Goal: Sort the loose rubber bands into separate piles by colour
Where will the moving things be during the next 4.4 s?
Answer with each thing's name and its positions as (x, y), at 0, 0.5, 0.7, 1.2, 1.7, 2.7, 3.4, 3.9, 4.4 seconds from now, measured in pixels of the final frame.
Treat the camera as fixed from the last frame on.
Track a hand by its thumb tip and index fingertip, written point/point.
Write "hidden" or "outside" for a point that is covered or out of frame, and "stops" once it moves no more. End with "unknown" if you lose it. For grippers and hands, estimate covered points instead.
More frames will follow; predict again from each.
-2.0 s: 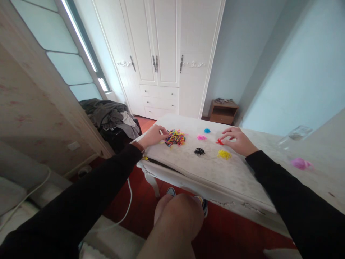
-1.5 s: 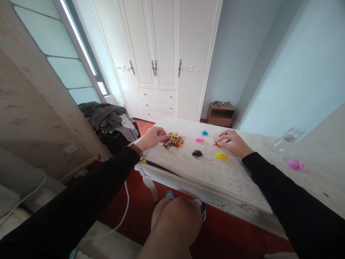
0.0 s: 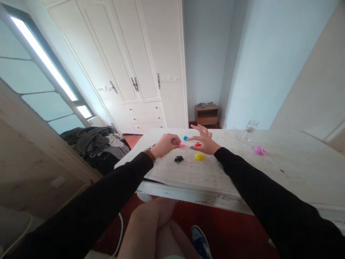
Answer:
red rubber band: hidden (187, 146) (189, 144) (192, 145) (194, 146) hidden hidden hidden hidden
left hand: (181, 146)/(180, 146) (187, 147)/(189, 147) (188, 146)/(189, 146) (179, 144)/(180, 144) (176, 142)/(177, 143) (157, 156)/(157, 152) stops
right hand: (190, 149)/(188, 142) (189, 147)/(190, 147) (190, 146)/(191, 147) (192, 145)/(193, 146) (195, 147)/(195, 148) (199, 148)/(198, 148) (199, 144)/(198, 145) (193, 146)/(190, 136) (194, 145)/(190, 134)

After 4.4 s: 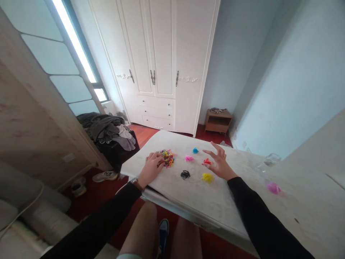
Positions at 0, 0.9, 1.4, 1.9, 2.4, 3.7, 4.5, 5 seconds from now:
black rubber band: hidden hidden (183, 154) (201, 153) (200, 156) (204, 151) (186, 170) hidden
left hand: (164, 163)/(164, 163) (162, 160)/(163, 161) (181, 155)/(184, 156) (199, 154)/(199, 155) (198, 158)/(198, 160) (196, 152)/(196, 154) (196, 149)/(195, 150) (197, 155)/(197, 156)
right hand: (204, 164)/(202, 151) (208, 161)/(206, 147) (205, 163)/(203, 152) (203, 160)/(204, 156) (202, 160)/(202, 159) (209, 153)/(207, 154) (197, 160)/(196, 156) (200, 156)/(198, 155)

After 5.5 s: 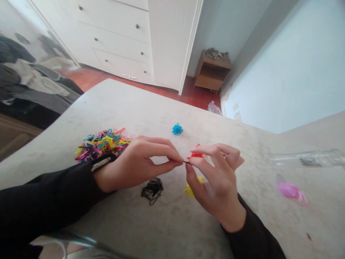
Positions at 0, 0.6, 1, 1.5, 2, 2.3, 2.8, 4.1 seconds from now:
black rubber band: (186, 163) (184, 161) (164, 185) hidden hidden hidden hidden hidden
red rubber band: (184, 162) (183, 155) (178, 140) (187, 158) (196, 156) (195, 156) hidden hidden
left hand: (181, 163)/(183, 165) (177, 153)/(180, 154) (171, 141)/(175, 141) (176, 153)/(181, 152) (177, 161)/(187, 161) (165, 153)/(185, 148) (163, 153)/(148, 165) (52, 183)/(31, 195)
right hand: (190, 163)/(188, 166) (192, 161)/(188, 163) (172, 180)/(171, 183) (188, 167)/(187, 166) (211, 159)/(204, 159) (208, 151)/(205, 149) (215, 146)/(227, 156) (276, 232)/(278, 242)

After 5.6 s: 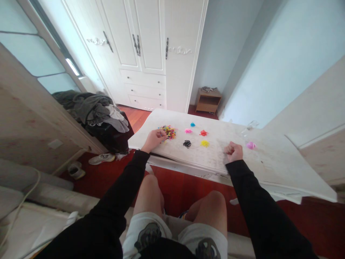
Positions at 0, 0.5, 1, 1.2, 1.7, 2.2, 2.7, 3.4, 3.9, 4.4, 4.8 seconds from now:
left hand: (168, 137)/(165, 138) (203, 140)/(205, 140) (171, 131)/(171, 131) (161, 135)/(163, 135) (167, 142)/(167, 139) (166, 138)/(165, 139) (167, 139)/(167, 140) (165, 136)/(166, 135) (165, 135)/(166, 136) (170, 136)/(170, 137) (183, 142)/(184, 144)

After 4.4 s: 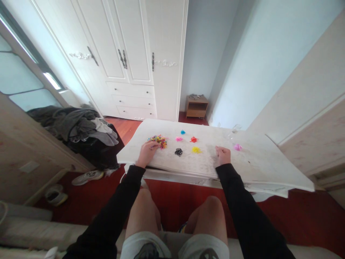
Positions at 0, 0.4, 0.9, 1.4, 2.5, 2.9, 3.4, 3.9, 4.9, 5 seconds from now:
red rubber band: hidden (175, 151) (175, 152) (178, 150) (195, 138) hidden hidden hidden hidden hidden
black rubber band: hidden hidden hidden hidden (172, 150) (172, 149) (174, 151) (175, 152) (180, 150) (179, 150)
left hand: (160, 146)/(161, 147) (174, 151)/(175, 152) (174, 153)/(175, 153) (172, 152)/(173, 153) (173, 150)/(172, 152) (174, 149)/(171, 151) (175, 152)/(172, 153) stops

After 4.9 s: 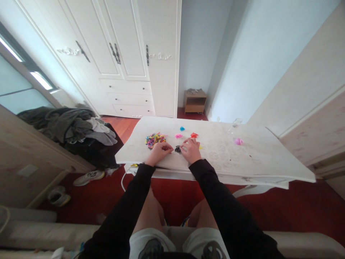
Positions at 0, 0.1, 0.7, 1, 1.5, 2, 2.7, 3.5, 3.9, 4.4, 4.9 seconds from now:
red rubber band: hidden hidden hidden hidden hidden hidden hidden (162, 141) (175, 147) stops
left hand: (173, 150)/(172, 151) (172, 150)/(172, 151) (153, 139)/(154, 138) (155, 140)/(155, 139) (154, 138)/(155, 138) (155, 138)/(156, 139) (157, 140)/(158, 141) (162, 141)/(162, 141) (173, 146)/(174, 146) (171, 144)/(170, 146) (175, 148)/(174, 145)

